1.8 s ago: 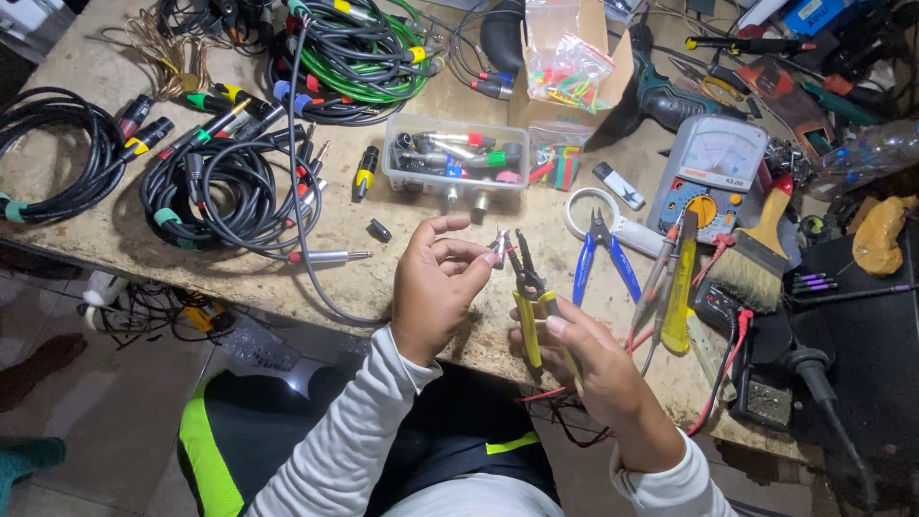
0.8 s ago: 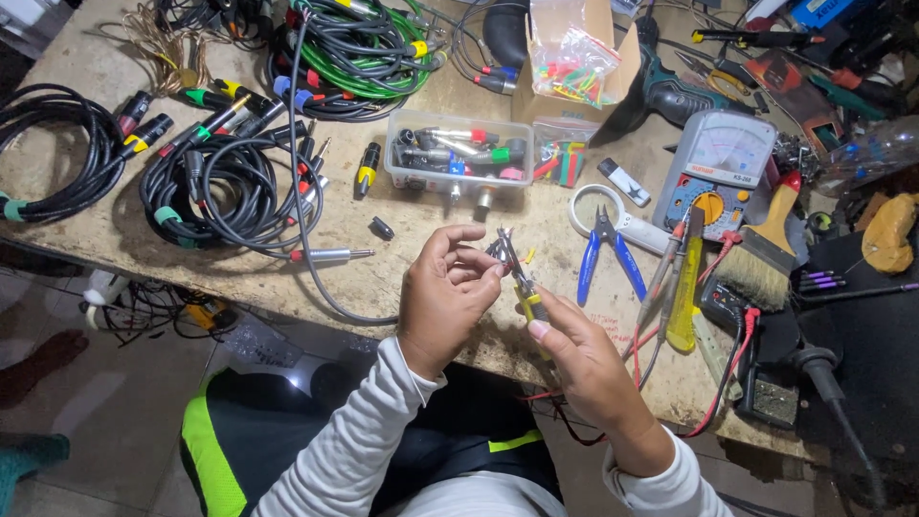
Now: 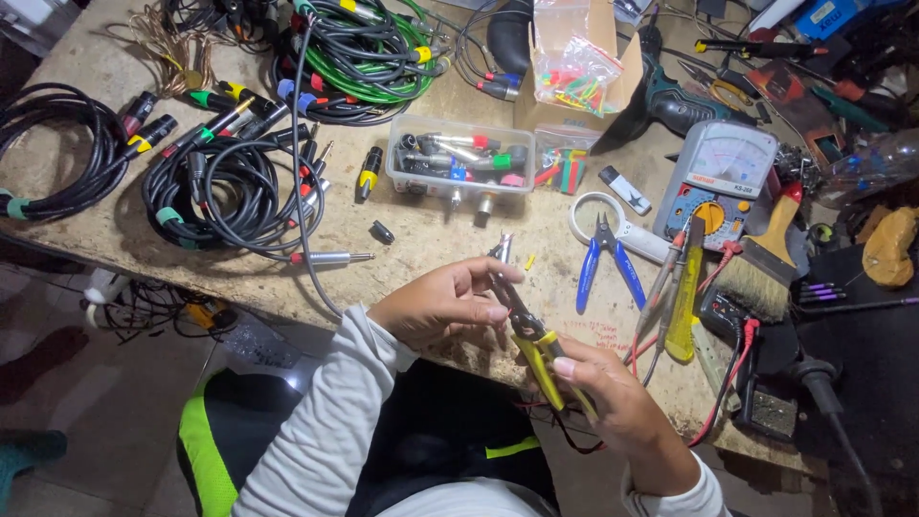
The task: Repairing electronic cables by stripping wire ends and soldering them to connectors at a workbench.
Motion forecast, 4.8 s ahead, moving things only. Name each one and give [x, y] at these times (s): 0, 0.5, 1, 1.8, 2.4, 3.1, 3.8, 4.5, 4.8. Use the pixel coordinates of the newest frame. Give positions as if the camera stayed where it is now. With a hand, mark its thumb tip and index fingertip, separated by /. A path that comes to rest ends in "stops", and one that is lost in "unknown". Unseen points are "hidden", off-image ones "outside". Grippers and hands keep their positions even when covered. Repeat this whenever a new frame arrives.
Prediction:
yellow-handled wire stripper: [533, 339] [536, 351] [564, 339] [614, 245] stops
left hand: [502, 317]/[516, 292] [507, 332]/[522, 315] [520, 313]/[533, 288] [523, 269]/[514, 250] [498, 265]/[487, 247] [496, 260]/[498, 248] [496, 265]/[496, 253] [483, 261]/[477, 244] [468, 259]/[472, 240]
right hand: [557, 376]/[533, 353] [558, 371]/[522, 361] [600, 367]/[546, 349] [539, 283]/[523, 255] [541, 259]/[535, 256] [498, 254]/[495, 229] [501, 256]/[498, 263] [531, 260]/[530, 256] [507, 277]/[508, 268]

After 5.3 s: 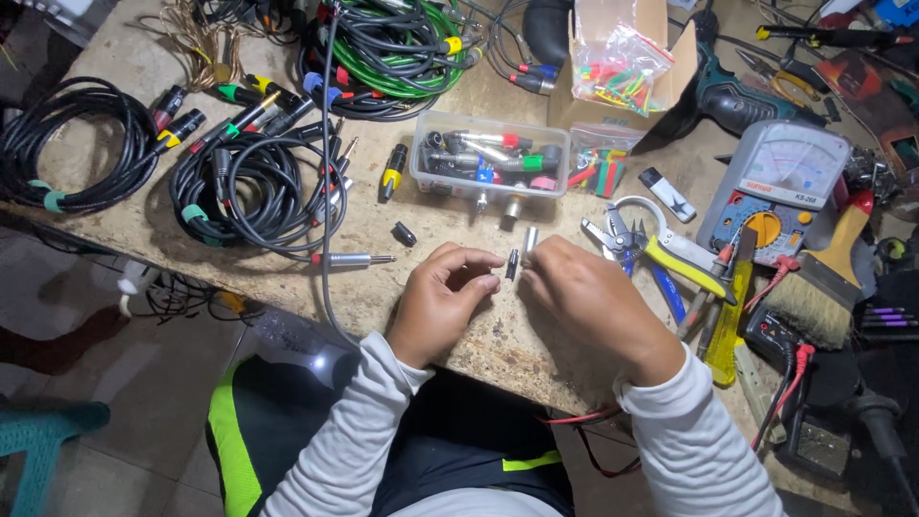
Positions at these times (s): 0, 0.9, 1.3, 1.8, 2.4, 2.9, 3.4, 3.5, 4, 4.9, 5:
right hand: [529, 279]/[532, 273] [531, 268]/[520, 249] [524, 269]/[522, 243] [523, 269]/[521, 243] [518, 270]/[514, 251] [514, 280]/[509, 266] [513, 270]/[507, 271] [515, 269]/[507, 272] [514, 273]/[507, 264] [507, 276]/[505, 272] [507, 279]/[504, 276]

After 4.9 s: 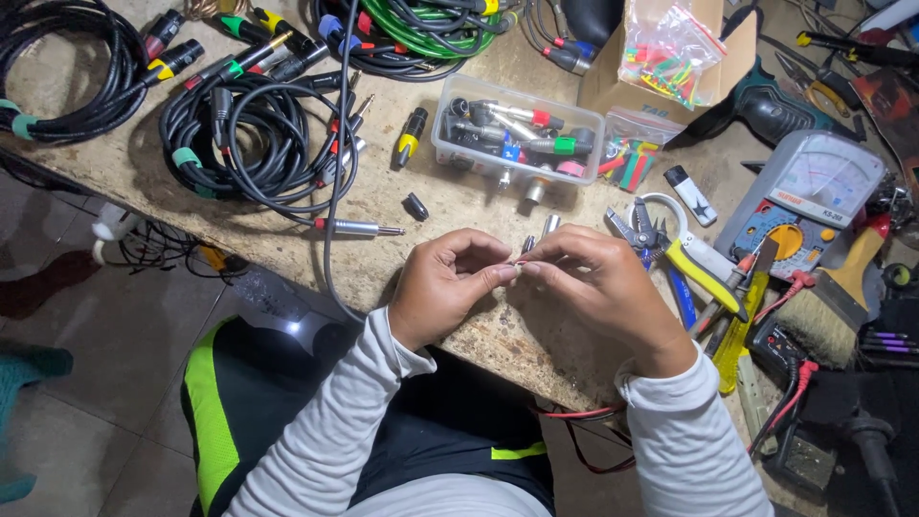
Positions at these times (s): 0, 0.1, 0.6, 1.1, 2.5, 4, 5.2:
left hand: [512, 269]/[509, 252] [511, 267]/[509, 251] [509, 269]/[506, 251] [512, 276]/[511, 257] [492, 228]/[478, 182] [488, 229]/[498, 229] [484, 238]/[470, 234]
right hand: [528, 265]/[525, 260] [527, 268]/[524, 264] [527, 270]/[527, 257] [535, 283]/[534, 243] [371, 364]/[383, 375] [504, 297]/[486, 271] [512, 261]/[511, 246]

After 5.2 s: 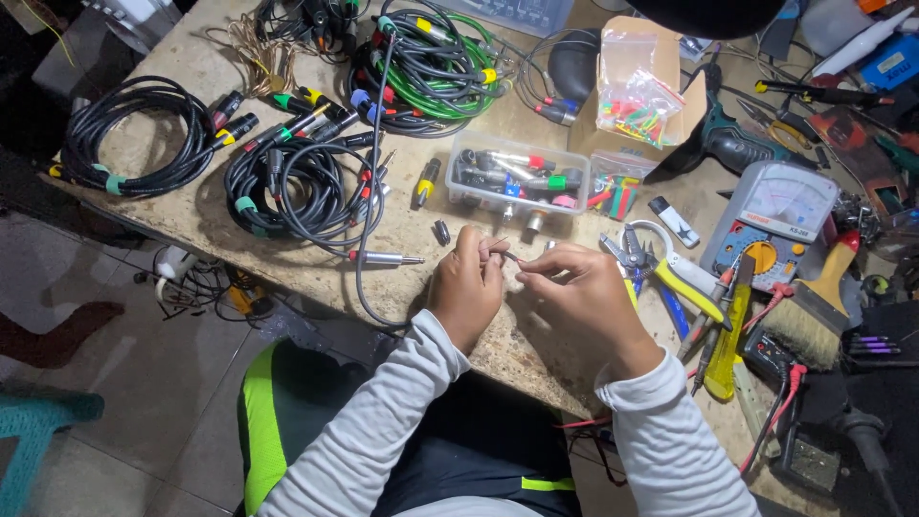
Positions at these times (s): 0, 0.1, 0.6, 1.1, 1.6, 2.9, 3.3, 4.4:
dark grey audio cable with stripped end: [358, 279] [354, 277] [351, 273] [335, 157] [356, 180] [339, 262] [339, 264] [342, 271]
grey soldering iron: [870, 449] [870, 449] [870, 449] [870, 449] [870, 449] [870, 449] [870, 449] [615, 315]
left hand: [497, 262]/[485, 258] [497, 264]/[485, 260] [506, 258]/[479, 255] [514, 250]/[498, 246] [511, 260]/[492, 257] [495, 251]/[503, 255] [506, 262]/[506, 262] [504, 262]/[499, 264]
right hand: [522, 279]/[521, 266] [524, 279]/[520, 267] [516, 284]/[521, 271] [523, 285]/[539, 240] [534, 270]/[536, 274] [560, 256]/[557, 254] [822, 472]/[824, 487] [645, 324]/[635, 326]

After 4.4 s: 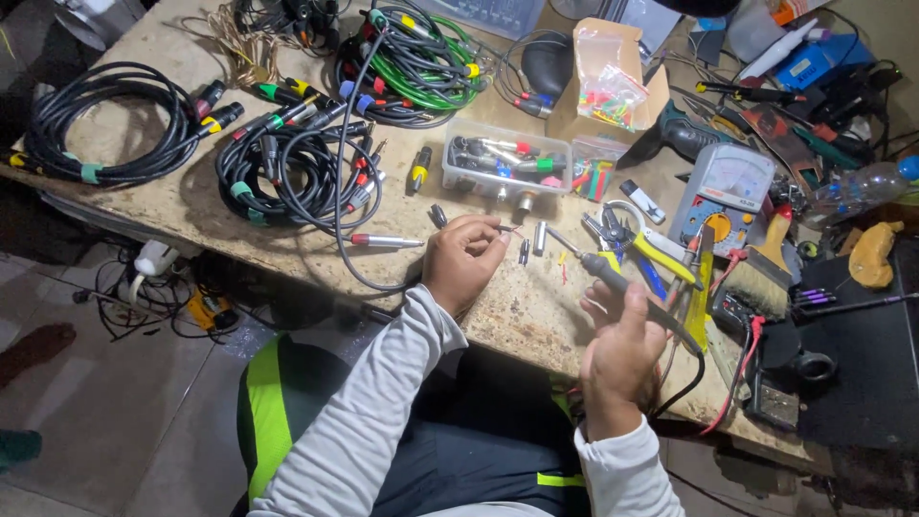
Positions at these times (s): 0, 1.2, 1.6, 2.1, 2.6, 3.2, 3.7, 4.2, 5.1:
grey soldering iron: [615, 280] [599, 280] [595, 277] [593, 276] [594, 277] [593, 277] [615, 277] [618, 274] [626, 278]
left hand: [505, 239]/[500, 242] [509, 245]/[506, 244] [510, 244]/[506, 243] [508, 242]/[506, 243] [508, 241]/[506, 242] [508, 240]/[505, 241] [506, 238]/[503, 238] [511, 237]/[505, 239] [509, 192]/[486, 202]
right hand: [642, 286]/[631, 290] [623, 286]/[609, 282] [620, 285]/[607, 279] [620, 285]/[610, 279] [620, 286]/[610, 278] [621, 287]/[611, 279] [634, 290]/[625, 277] [634, 290]/[630, 273] [639, 295]/[633, 276]

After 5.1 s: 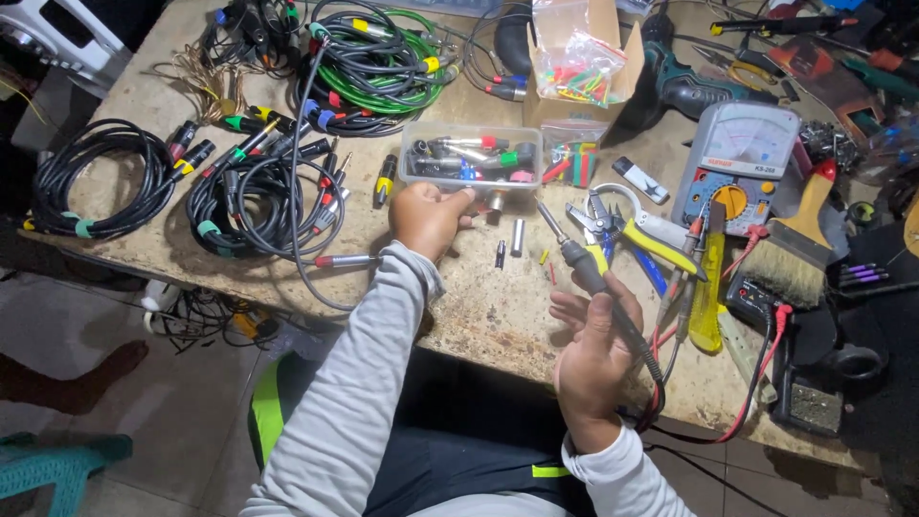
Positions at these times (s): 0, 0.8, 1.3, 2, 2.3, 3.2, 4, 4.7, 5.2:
dark grey audio cable with stripped end: [303, 276] [303, 277] [303, 277] [303, 277] [303, 277] [303, 277] [302, 277] [303, 275] [378, 300]
grey soldering iron: [592, 279] [595, 273] [593, 269] [562, 278] [548, 264] [519, 258] [545, 258] [546, 256] [791, 363]
left hand: [472, 191]/[444, 206] [449, 248]/[443, 237] [460, 255]/[450, 240] [439, 214]/[443, 217] [400, 215]/[405, 215] [434, 210]/[429, 221] [470, 196]/[468, 199] [469, 191]/[470, 196] [361, 165]/[370, 157]
right hand: [605, 299]/[606, 274] [611, 299]/[614, 274] [605, 295]/[613, 268] [565, 299]/[578, 277] [557, 288]/[569, 268] [531, 264]/[539, 252] [556, 276]/[564, 255] [554, 272]/[561, 254] [799, 390]/[810, 374]

